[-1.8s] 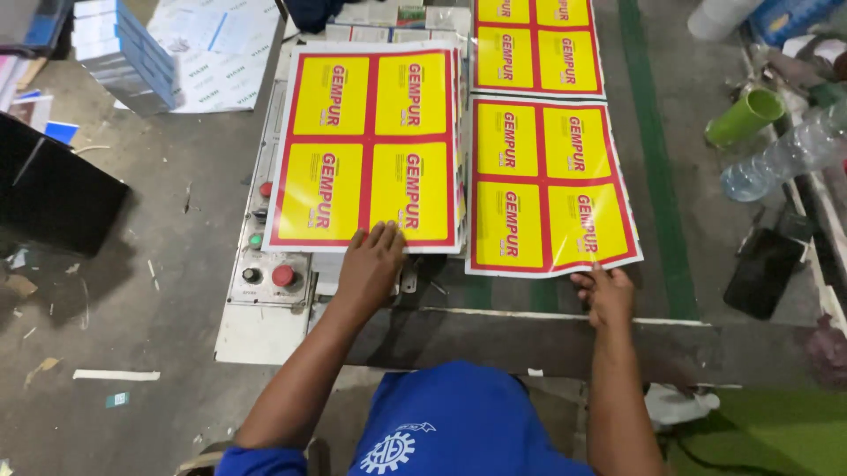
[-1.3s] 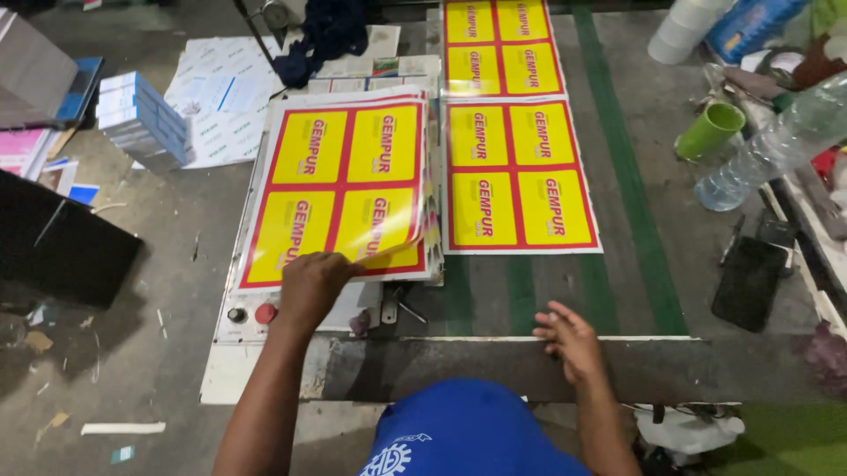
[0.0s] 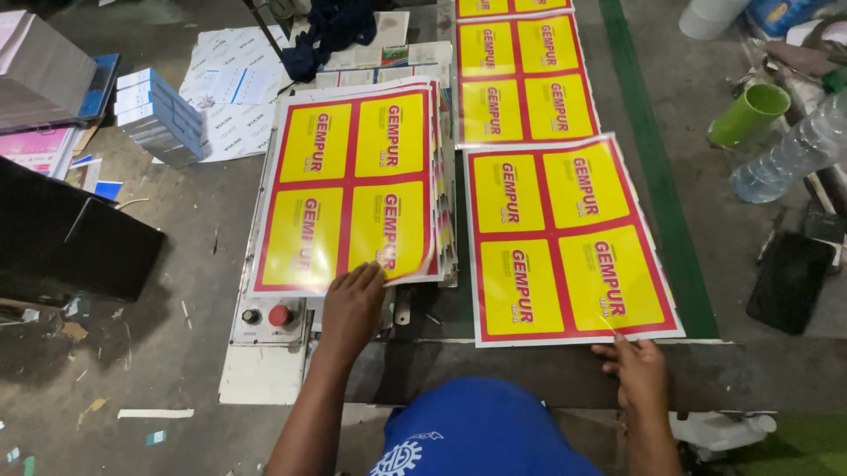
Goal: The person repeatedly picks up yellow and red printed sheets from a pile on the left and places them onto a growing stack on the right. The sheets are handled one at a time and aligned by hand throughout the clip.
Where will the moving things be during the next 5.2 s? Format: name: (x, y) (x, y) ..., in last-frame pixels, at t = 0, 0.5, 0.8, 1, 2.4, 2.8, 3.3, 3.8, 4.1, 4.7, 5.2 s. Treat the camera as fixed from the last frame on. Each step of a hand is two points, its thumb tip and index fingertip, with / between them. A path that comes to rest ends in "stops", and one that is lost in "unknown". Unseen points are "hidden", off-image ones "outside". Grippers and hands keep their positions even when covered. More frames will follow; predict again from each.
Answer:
yellow and red printed sheet: (562, 238) (538, 205) (497, 54) (497, 54) (497, 54) (497, 54) (497, 54) (497, 54) (497, 54) hidden hidden
yellow and red printed sheet: (351, 185) (350, 190) (355, 209) (393, 225) (537, 241) (466, 114) stops
yellow and red printed sheet: hidden hidden (276, 183) (276, 183) (349, 186) (331, 188) (300, 230) (437, 255) (523, 266) (507, 244) (477, 83)
yellow and red printed sheet: hidden hidden hidden hidden hidden hidden (258, 248) (258, 248) (322, 201) (324, 195) (338, 226)
left hand: (381, 292)/(380, 271) (371, 283)/(371, 274) (399, 295)/(399, 279) (457, 309)/(458, 290) (372, 275)/(367, 272) (358, 270)/(354, 266) (438, 292)/(440, 276) (440, 305)/(437, 293) (389, 308)/(383, 281) (374, 288)/(371, 275) (425, 308)/(422, 298)
right hand: (617, 333)/(615, 326) (586, 285)/(582, 280) (565, 295)/(560, 288) (505, 315)/(499, 302) (602, 332)/(599, 328) (601, 296)/(596, 289) (519, 301)/(512, 285) (566, 310)/(566, 297) (621, 345)/(623, 333) (599, 326)/(596, 320) (550, 325)/(546, 312)

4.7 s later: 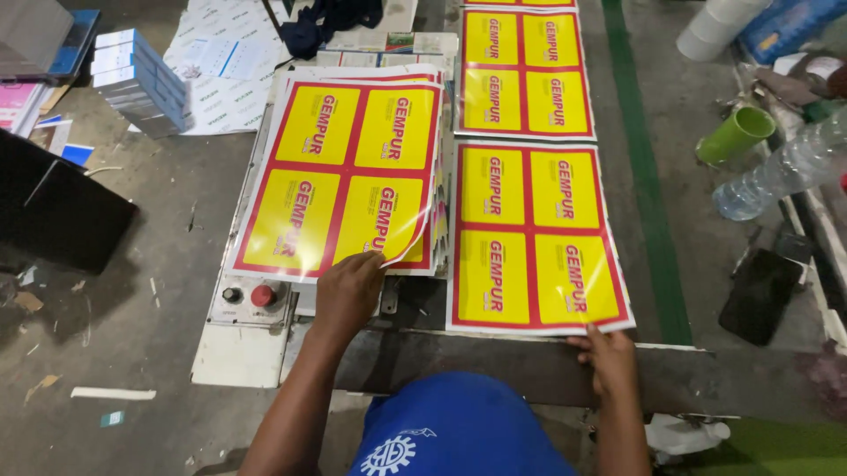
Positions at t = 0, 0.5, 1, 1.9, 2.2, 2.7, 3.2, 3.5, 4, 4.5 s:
yellow and red printed sheet: (532, 231) (543, 65) (543, 65) (543, 65) (543, 65) (543, 65) (543, 65) (543, 65) hidden hidden
yellow and red printed sheet: (347, 172) (373, 200) (431, 232) (545, 258) (543, 234) (511, 8) stops
yellow and red printed sheet: hidden (291, 174) (291, 174) (376, 149) (385, 159) (415, 197) (469, 240) (516, 235) (554, 254) (540, 234)
yellow and red printed sheet: hidden hidden hidden hidden hidden (320, 182) (320, 182) (320, 182) (370, 164) (366, 177)
left hand: (381, 271)/(380, 258) (433, 294)/(431, 283) (478, 330)/(478, 301) (364, 263)/(364, 251) (379, 249)/(373, 243) (422, 289)/(420, 280) (483, 327)/(480, 303) (413, 285)/(400, 260) (378, 269)/(378, 258) (372, 264)/(370, 255)
right hand: (591, 325)/(589, 320) (546, 321)/(542, 308) (526, 316)/(520, 309) (619, 365)/(619, 359) (603, 329)/(603, 324) (566, 326)/(565, 314) (520, 314)/(515, 306) (578, 332)/(575, 326) (607, 359)/(604, 353) (584, 325)/(583, 319)

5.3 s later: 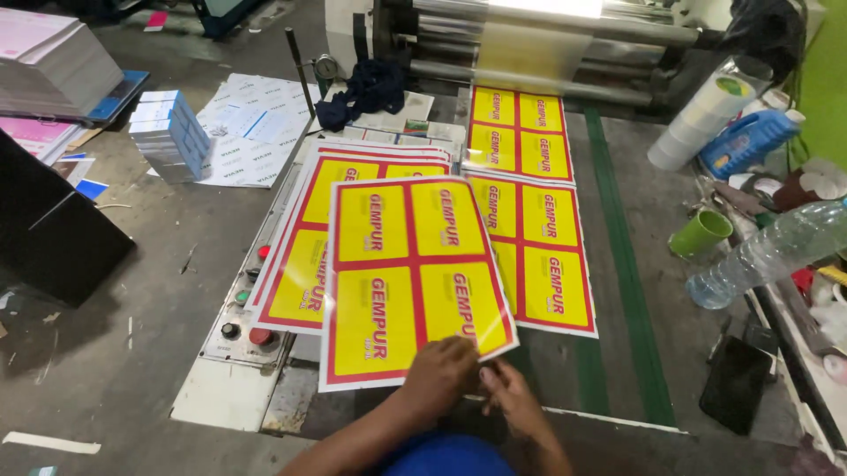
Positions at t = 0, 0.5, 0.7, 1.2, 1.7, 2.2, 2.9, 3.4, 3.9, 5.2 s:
yellow and red printed sheet: (410, 271) (496, 286) (528, 305) (523, 320) (516, 284) (511, 171) stops
yellow and red printed sheet: (311, 231) (311, 231) (363, 229) (384, 224) (378, 227) (443, 270) (532, 311) (526, 314) (513, 283) (508, 113)
yellow and red printed sheet: hidden hidden hidden hidden hidden (328, 221) (358, 226) (363, 221) (363, 236) (527, 310)
left hand: (476, 374)/(476, 353) (404, 355)/(398, 322) (376, 352)/(380, 321) (389, 294)/(386, 285) (389, 297)/(386, 294) (496, 402)/(486, 379) (389, 336)/(383, 308) (387, 304)/(384, 296) (393, 309)/(388, 304) (394, 342)/(387, 307)
right hand: (488, 372)/(480, 363) (566, 396)/(565, 386) (591, 414)/(589, 407) (588, 438)/(584, 431) (586, 390)/(582, 385) (501, 382)/(493, 374) (595, 427)/(596, 423) (587, 438)/(588, 432) (575, 380)/(571, 380) (597, 425)/(595, 418)

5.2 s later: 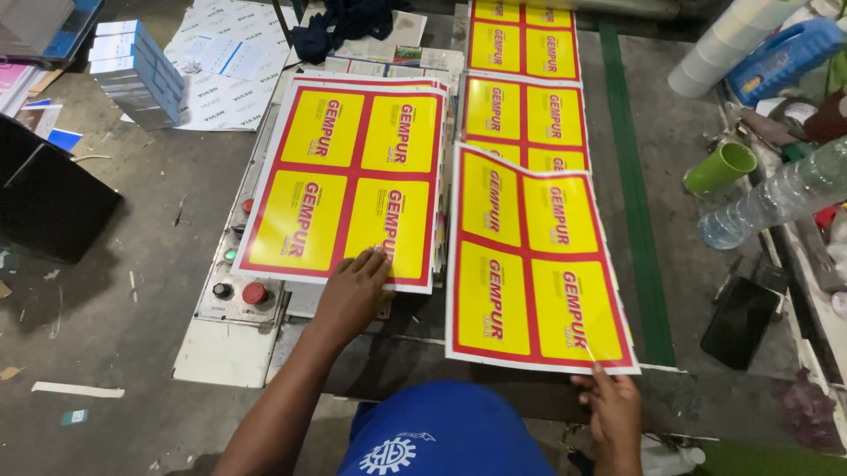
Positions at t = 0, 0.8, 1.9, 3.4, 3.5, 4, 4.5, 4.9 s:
yellow and red printed sheet: (532, 258) (531, 262) (516, 79) stops
yellow and red printed sheet: (351, 176) (359, 180) (438, 242) (525, 242) (533, 126) stops
yellow and red printed sheet: hidden hidden (315, 172) (352, 184) (352, 190) (410, 245) (504, 251) (541, 278)
yellow and red printed sheet: hidden hidden hidden hidden hidden (301, 171) (301, 171) (353, 161)
left hand: (393, 295)/(385, 259) (384, 257)/(379, 250) (482, 344)/(477, 320) (372, 257)/(366, 253) (376, 266)/(370, 262) (496, 358)/(487, 334) (401, 285)/(392, 257) (381, 277)/(379, 265)
right hand: (597, 365)/(595, 359) (589, 362)/(585, 358) (514, 328)/(508, 322) (588, 328)/(588, 321) (588, 336)/(589, 327) (510, 336)/(501, 333) (582, 357)/(579, 350) (610, 382)/(607, 379)

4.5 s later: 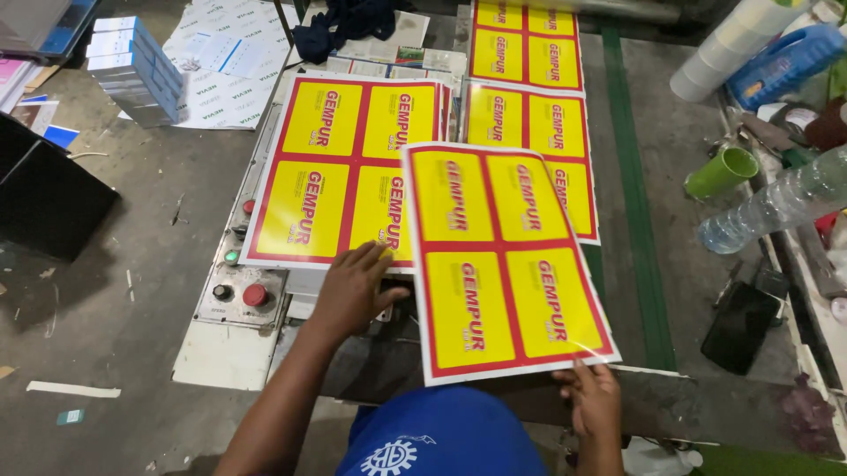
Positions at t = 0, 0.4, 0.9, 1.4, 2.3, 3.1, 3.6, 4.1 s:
yellow and red printed sheet: (503, 254) (540, 280) (530, 269) (531, 122) stops
yellow and red printed sheet: (349, 165) (351, 163) (356, 166) (367, 199) (519, 253) (536, 277) (525, 234) (524, 96)
yellow and red printed sheet: hidden hidden hidden (274, 172) (274, 172) (358, 170) (352, 180) (419, 246)
left hand: (400, 287)/(390, 260) (379, 280)/(377, 267) (365, 263)/(363, 262) (411, 290)/(400, 291) (405, 275)/(396, 255) (370, 259)/(367, 258) (369, 257)/(368, 253) (477, 346)/(471, 338)
right hand: (578, 360)/(575, 353) (606, 385)/(603, 382) (582, 370)/(578, 367) (567, 348)/(565, 337) (571, 358)/(570, 351) (587, 380)/(585, 375) (579, 324)/(575, 321) (511, 345)/(502, 332)

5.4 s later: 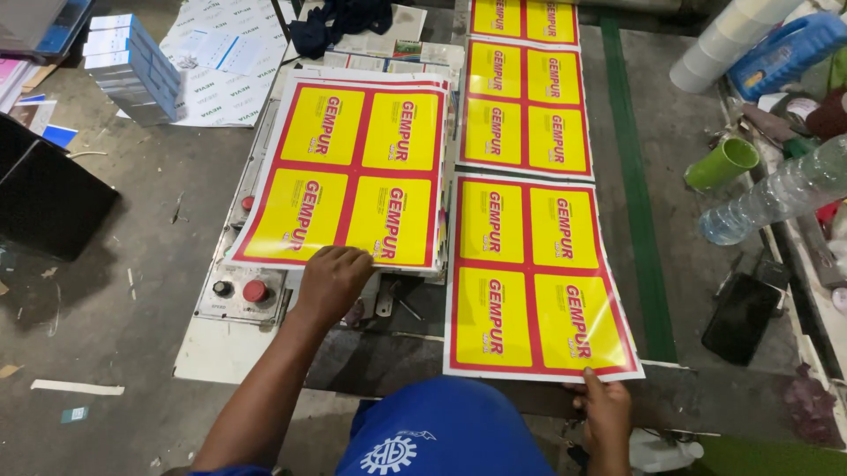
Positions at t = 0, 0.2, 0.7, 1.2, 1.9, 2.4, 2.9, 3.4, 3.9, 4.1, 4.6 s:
yellow and red printed sheet: (536, 271) (526, 260) (496, 42) stops
yellow and red printed sheet: (355, 172) (354, 174) (340, 172) (431, 237) (532, 270) (531, 268) (527, 218) (522, 182) (488, 141) stops
yellow and red printed sheet: hidden hidden hidden (312, 169) (352, 165) (351, 168) (352, 174) (354, 177) (398, 207) (431, 215) (541, 256)
yellow and red printed sheet: hidden hidden hidden hidden hidden hidden hidden hidden (284, 175) (284, 175) (347, 170)
left hand: (373, 270)/(366, 265) (373, 278)/(372, 273) (363, 254)/(361, 247) (494, 349)/(484, 334) (387, 285)/(386, 259) (380, 260)/(373, 259) (380, 260)/(378, 254) (372, 252)/(369, 244) (463, 309)/(462, 295) (459, 312)/(458, 292) (383, 276)/(377, 266)
right hand: (588, 370)/(585, 365) (576, 348)/(575, 342) (573, 327)/(572, 319) (505, 328)/(495, 331) (592, 358)/(588, 352) (593, 370)/(589, 365) (577, 302)/(574, 300) (569, 261)/(562, 259) (486, 302)/(474, 298) (513, 302)/(507, 296) (599, 348)/(597, 344)

